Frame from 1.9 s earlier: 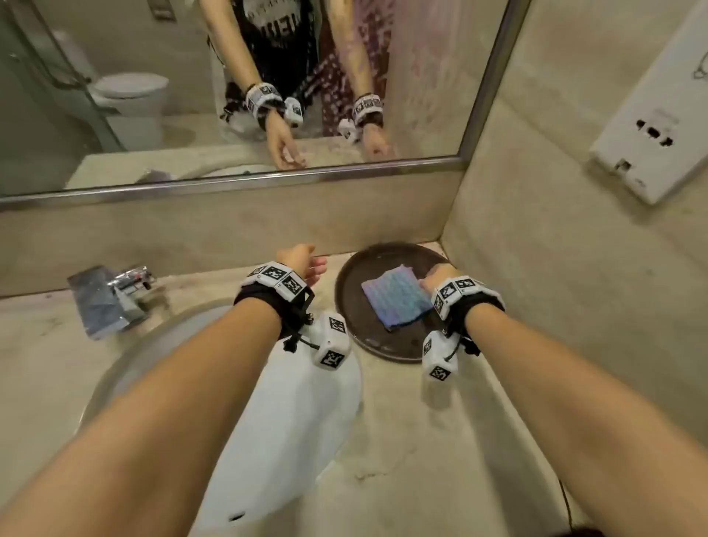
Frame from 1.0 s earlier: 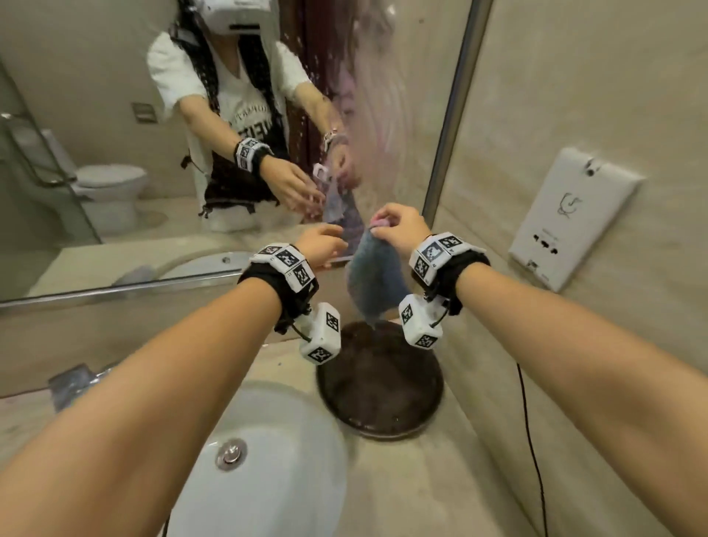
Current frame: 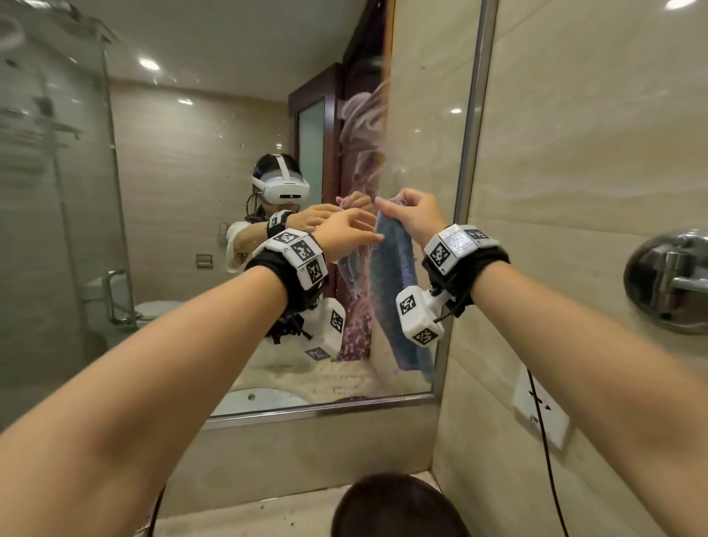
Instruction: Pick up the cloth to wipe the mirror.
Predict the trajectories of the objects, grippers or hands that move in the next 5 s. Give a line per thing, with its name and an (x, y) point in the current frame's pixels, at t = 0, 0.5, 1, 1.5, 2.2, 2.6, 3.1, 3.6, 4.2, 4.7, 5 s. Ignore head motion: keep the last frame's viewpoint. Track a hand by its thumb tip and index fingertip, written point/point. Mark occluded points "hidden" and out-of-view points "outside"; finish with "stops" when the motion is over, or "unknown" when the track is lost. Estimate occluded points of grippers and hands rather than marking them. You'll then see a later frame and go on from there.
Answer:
blue and purple cloth: (394, 282) (369, 273) (357, 227) (354, 133) (380, 115) (386, 158) (400, 169) (402, 163) (374, 153) (375, 140) (392, 149)
left hand: (383, 240)/(376, 227) (368, 199)/(369, 197) (355, 159)/(369, 153) (322, 86)/(330, 81) (302, 120)/(305, 90) (301, 125)/(304, 94) (300, 134)/(302, 104) (326, 150)/(306, 114) stops
right hand: (374, 203)/(393, 210) (380, 202)/(385, 211) (368, 191)/(375, 171) (340, 87)/(344, 63) (354, 91)/(373, 51) (356, 139)/(373, 97) (384, 133)/(416, 107) (381, 131)/(415, 103) (337, 140)/(357, 93) (332, 134)/(355, 84) (354, 134)/(381, 87)

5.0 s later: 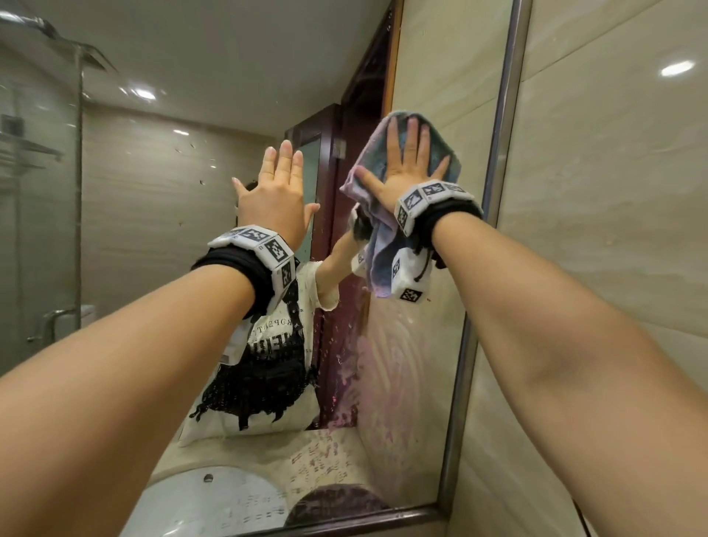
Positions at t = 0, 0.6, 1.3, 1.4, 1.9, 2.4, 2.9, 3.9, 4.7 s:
blue and purple cloth: (398, 197) (420, 204) (409, 234) (408, 246) (387, 277) (372, 277) (388, 259) (408, 311) (412, 270)
left hand: (316, 200)/(295, 150) (316, 201)/(294, 152) (317, 201)/(295, 153) (316, 202)/(296, 155) (310, 228)/(294, 184) (310, 229)/(297, 185) (310, 231)/(297, 186) (315, 253)/(301, 211) (317, 273)/(305, 233)
right hand: (351, 175)/(388, 123) (390, 158)/(444, 133) (400, 176)/(454, 174) (393, 192)/(444, 184) (344, 248)/(390, 214) (324, 255)/(367, 216) (345, 220)/(396, 191) (371, 278)/(416, 243) (379, 237)/(428, 214)

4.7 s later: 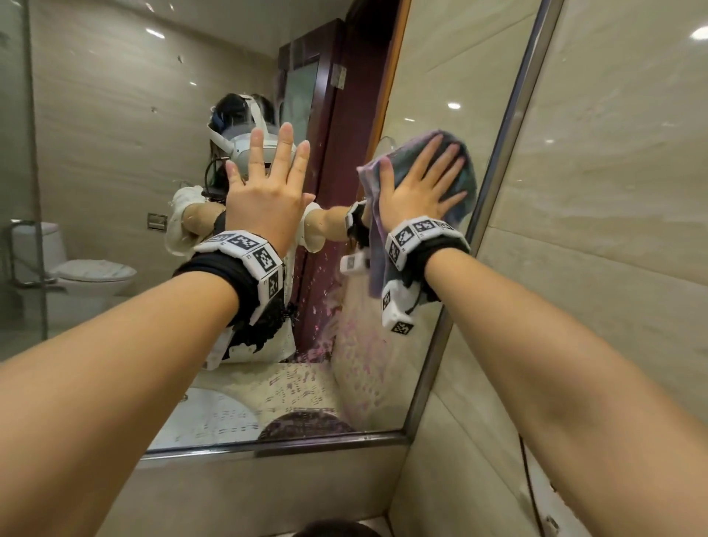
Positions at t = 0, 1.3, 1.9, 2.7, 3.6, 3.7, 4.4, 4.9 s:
blue and purple cloth: (412, 205) (391, 233) (341, 246) (328, 265) (392, 319) (399, 323) (386, 355) (314, 360)
left hand: (310, 194)/(300, 147) (282, 327)/(304, 295) (260, 294)/(234, 236) (258, 305)/(233, 247) (297, 315)/(237, 252) (299, 315)/(242, 255) (296, 319)/(250, 262) (236, 363)/(212, 316)
right hand: (381, 164)/(437, 144) (347, 205)/(396, 170) (300, 262)/(301, 202) (278, 275)/(290, 215) (374, 282)/(424, 267) (381, 289)/(425, 276) (379, 312)/(422, 312) (267, 349)/(308, 318)

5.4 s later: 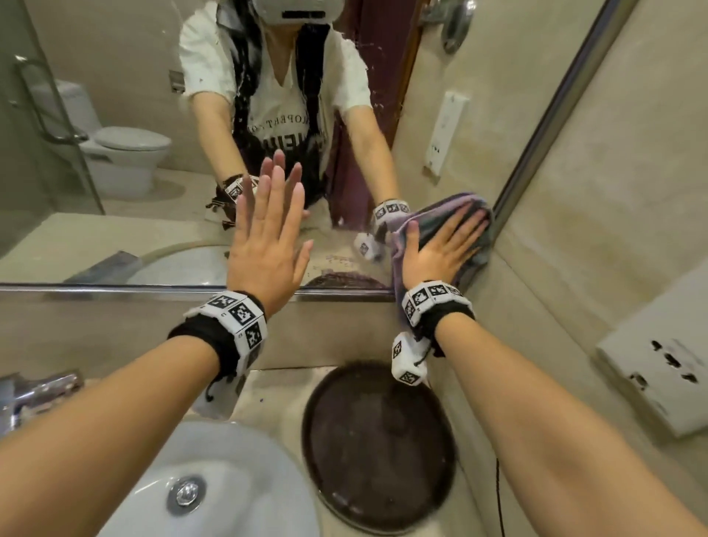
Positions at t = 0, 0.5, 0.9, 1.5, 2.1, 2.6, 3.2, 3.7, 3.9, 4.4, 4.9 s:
blue and purple cloth: (439, 252) (284, 265) (311, 278) (413, 312) (303, 325) (319, 277) (338, 260) (383, 265) (372, 250) (407, 259) (419, 292)
left hand: (310, 237)/(294, 181) (211, 274)/(186, 223) (231, 276)/(216, 225) (303, 298)/(300, 253) (264, 323)/(265, 280) (325, 292)/(324, 261) (343, 248)/(361, 213) (396, 264)/(417, 247) (384, 252)/(416, 212) (421, 266)/(455, 225) (435, 301)/(455, 282)
right hand: (409, 216)/(463, 212) (229, 282)/(241, 240) (292, 307)/(270, 282) (369, 309)/(403, 286) (311, 321)/(284, 289) (362, 294)/(355, 264) (399, 267)/(415, 233) (437, 274)/(471, 240) (434, 268)/(465, 236) (459, 269)/(486, 238) (464, 299)/(489, 268)

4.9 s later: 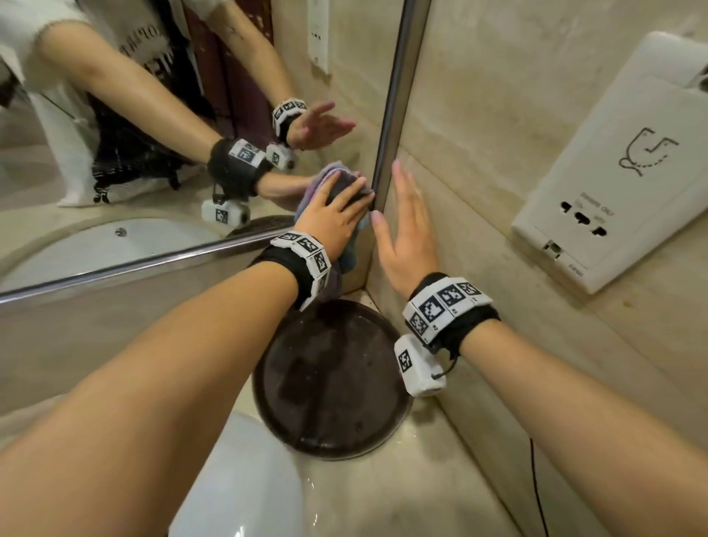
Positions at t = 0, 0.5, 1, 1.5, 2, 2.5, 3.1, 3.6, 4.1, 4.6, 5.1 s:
blue and purple cloth: (335, 216) (199, 233) (240, 68) (254, 131) outside outside (217, 233) (207, 281) outside outside outside
left hand: (353, 221)/(371, 195) (200, 237)/(238, 213) (279, 58)/outside (284, 143)/(312, 65) outside outside (224, 231)/(233, 184) (176, 288)/(198, 244) outside outside outside
right hand: (377, 211)/(397, 167) (268, 194)/(279, 137) (346, 15)/outside (322, 39)/outside outside outside (285, 246)/(282, 197) (258, 271)/(250, 243) (137, 296)/(119, 256) outside outside/(23, 172)

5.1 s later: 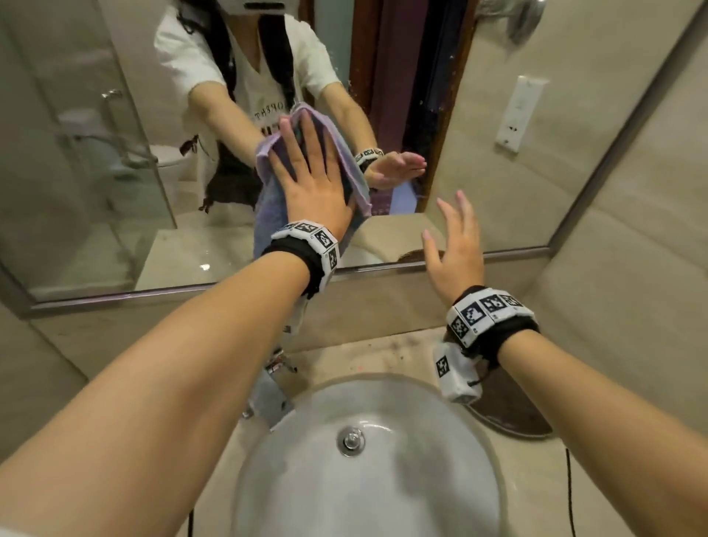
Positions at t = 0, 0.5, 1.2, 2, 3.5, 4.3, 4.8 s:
blue and purple cloth: (310, 183) (417, 205) (430, 251) (390, 186) (321, 215) (160, 94) outside
left hand: (362, 185)/(314, 124) (458, 225)/(467, 172) (445, 263)/(468, 251) (423, 195)/(445, 145) (347, 223)/(376, 182) (215, 85)/outside outside
right hand: (427, 230)/(439, 201) (495, 230)/(503, 206) (488, 249)/(493, 226) (464, 207)/(475, 180) (393, 222)/(399, 189) (227, 81)/(227, 17) outside

